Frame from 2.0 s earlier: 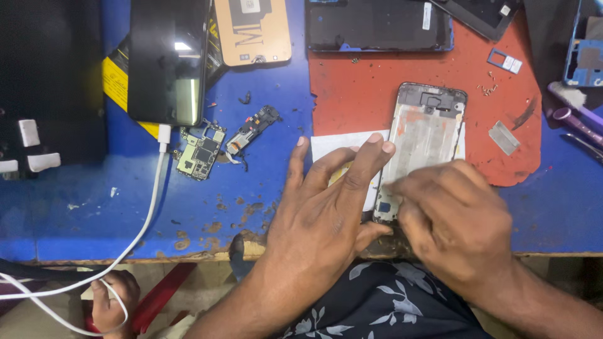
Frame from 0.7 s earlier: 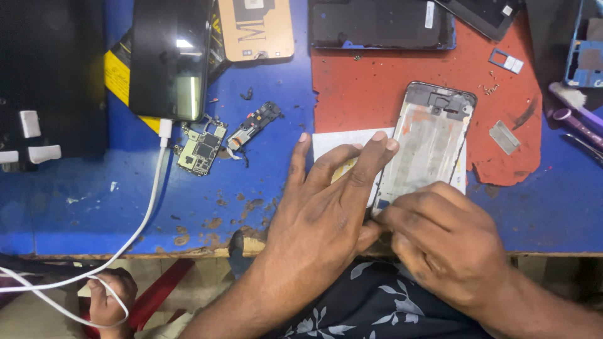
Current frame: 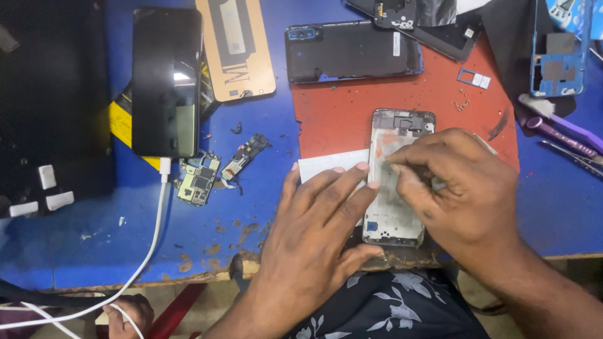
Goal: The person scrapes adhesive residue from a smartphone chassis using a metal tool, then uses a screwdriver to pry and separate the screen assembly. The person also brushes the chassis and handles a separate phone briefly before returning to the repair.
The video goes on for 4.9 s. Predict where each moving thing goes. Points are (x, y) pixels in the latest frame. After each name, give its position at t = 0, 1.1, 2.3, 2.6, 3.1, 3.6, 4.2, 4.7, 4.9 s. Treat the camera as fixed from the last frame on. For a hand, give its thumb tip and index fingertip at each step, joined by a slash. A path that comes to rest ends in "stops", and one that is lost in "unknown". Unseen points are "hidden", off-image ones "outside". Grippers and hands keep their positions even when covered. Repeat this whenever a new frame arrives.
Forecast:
small metal scraper blade: (393, 167) (387, 146) (386, 148) (387, 146) (387, 145) (387, 146) (387, 146) (388, 146) (384, 152)
right hand: (403, 169)/(397, 155) (391, 150)/(389, 140) (390, 151)/(390, 145) (391, 150)/(392, 144) (392, 150)/(393, 142) (391, 151)/(392, 143) (392, 151)/(394, 145) (393, 153)/(394, 145) (391, 159)/(393, 150)

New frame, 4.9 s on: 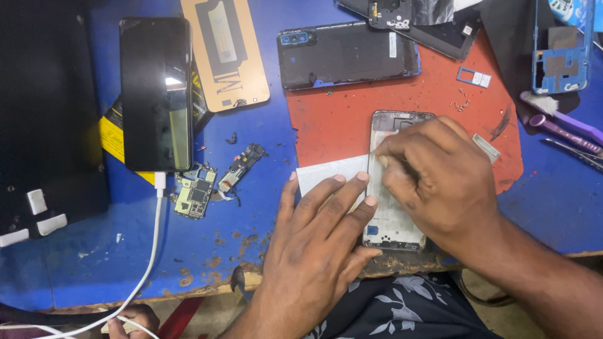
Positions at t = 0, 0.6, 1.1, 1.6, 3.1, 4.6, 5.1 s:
small metal scraper blade: (381, 156) (386, 152) (384, 153) (380, 157) (379, 170) (382, 161) (380, 165)
right hand: (388, 163)/(389, 154) (391, 158)/(391, 149) (390, 160)/(390, 151) (389, 164)/(388, 154) (388, 175)/(388, 164) stops

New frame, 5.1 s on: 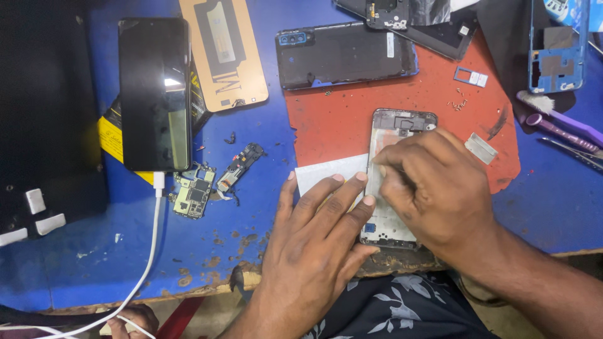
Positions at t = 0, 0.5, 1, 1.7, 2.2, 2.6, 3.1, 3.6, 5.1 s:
small metal scraper blade: (379, 165) (378, 172) (377, 178) (379, 170) (385, 153) (378, 165) (391, 195) (399, 171) (376, 172)
left hand: (373, 253)/(368, 203) (373, 253)/(369, 203) (371, 252)/(368, 204) (371, 251)/(368, 203) (371, 252)/(369, 204) (369, 251)/(367, 204) (374, 256)/(360, 221) (370, 240)/(362, 197) (380, 246)/(355, 166)
right hand: (388, 172)/(387, 161) (386, 179)/(387, 167) (383, 183)/(384, 171) (387, 177)/(387, 166) (394, 161)/(394, 152) (383, 173)/(383, 162) (402, 202)/(397, 187) (416, 185)/(408, 169) (382, 178)/(384, 167)

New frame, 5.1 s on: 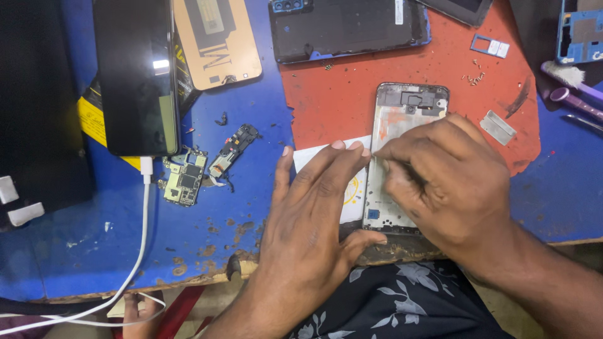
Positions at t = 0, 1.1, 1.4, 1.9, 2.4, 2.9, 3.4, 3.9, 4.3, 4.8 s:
silver phone chassis: (405, 158) (408, 157) (409, 157) (409, 156) (411, 156) (411, 156) (411, 156) (411, 156) (412, 157) (426, 163)
small metal scraper blade: (381, 159) (387, 156) (387, 153) (387, 152) (389, 152) (389, 154) (387, 158) (384, 162) (384, 169) (483, 178)
left hand: (384, 239)/(357, 153) (383, 239)/(358, 162) (382, 239)/(360, 167) (382, 237)/(360, 167) (381, 237)/(362, 166) (381, 237)/(362, 168) (381, 236)/(362, 167) (379, 234)/(362, 165) (381, 234)/(362, 164) (433, 248)/(394, 165)
right hand: (388, 166)/(390, 154) (393, 166)/(394, 150) (397, 163)/(397, 147) (396, 162)/(396, 147) (396, 162)/(399, 146) (397, 162)/(396, 149) (395, 167)/(397, 153) (393, 172)/(395, 158) (391, 177)/(393, 163) (501, 191)/(501, 180)

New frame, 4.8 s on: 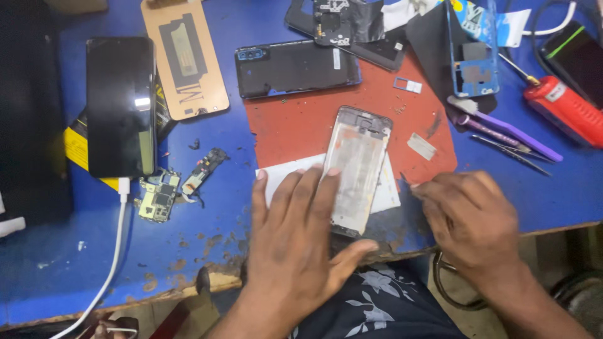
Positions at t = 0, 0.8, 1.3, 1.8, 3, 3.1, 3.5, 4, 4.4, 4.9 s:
silver phone chassis: (355, 171) (325, 209) (315, 212) (303, 205) (302, 204) (302, 204) (305, 202) (304, 203) (305, 204) (283, 205)
red electric screwdriver tool: (563, 108) (545, 100) (471, 137) (326, 210) (339, 204) (334, 206) (334, 205) (335, 205) (349, 202) (392, 234)
left hand: (372, 242)/(330, 173) (290, 245)/(263, 167) (291, 239)/(268, 213) (304, 239)/(299, 191) (308, 236)/(297, 187) (310, 236)/(299, 185) (310, 237)/(301, 185) (313, 234)/(301, 182) (306, 238)/(304, 185) (285, 225)/(211, 189)
right hand: (422, 194)/(419, 183) (526, 135)/(542, 121) (489, 175)/(510, 151) (349, 212)/(350, 169) (366, 210)/(367, 171) (359, 210)/(360, 171) (359, 210)/(361, 170) (358, 212)/(361, 169) (369, 202)/(372, 167) (395, 240)/(396, 196)

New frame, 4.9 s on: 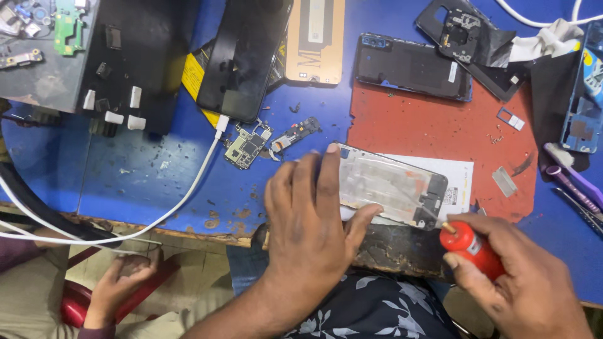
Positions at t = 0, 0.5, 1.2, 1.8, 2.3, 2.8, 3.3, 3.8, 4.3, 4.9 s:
silver phone chassis: (388, 186) (393, 200) (378, 199) (375, 197) (373, 198) (370, 195) (368, 196) (368, 196) (373, 193) (366, 196)
red electric screwdriver tool: (470, 249) (520, 257) (519, 210) (513, 212) (514, 211) (508, 207) (490, 210) (478, 215) (466, 221) (445, 223)
left hand: (373, 207)/(330, 150) (381, 198)/(337, 137) (405, 176)/(420, 147) (397, 176)/(412, 149) (401, 176)/(415, 148) (394, 174)/(415, 162) (385, 173)/(415, 154) (388, 175)/(414, 156) (400, 185)/(417, 161) (399, 182)/(420, 153)
right hand: (449, 260)/(461, 220) (513, 270)/(515, 227) (517, 225)/(525, 189) (515, 221)/(519, 195) (510, 226)/(514, 191) (516, 230)/(504, 184) (497, 236)/(483, 189) (482, 236)/(474, 197) (470, 239)/(464, 198) (448, 241)/(442, 201)

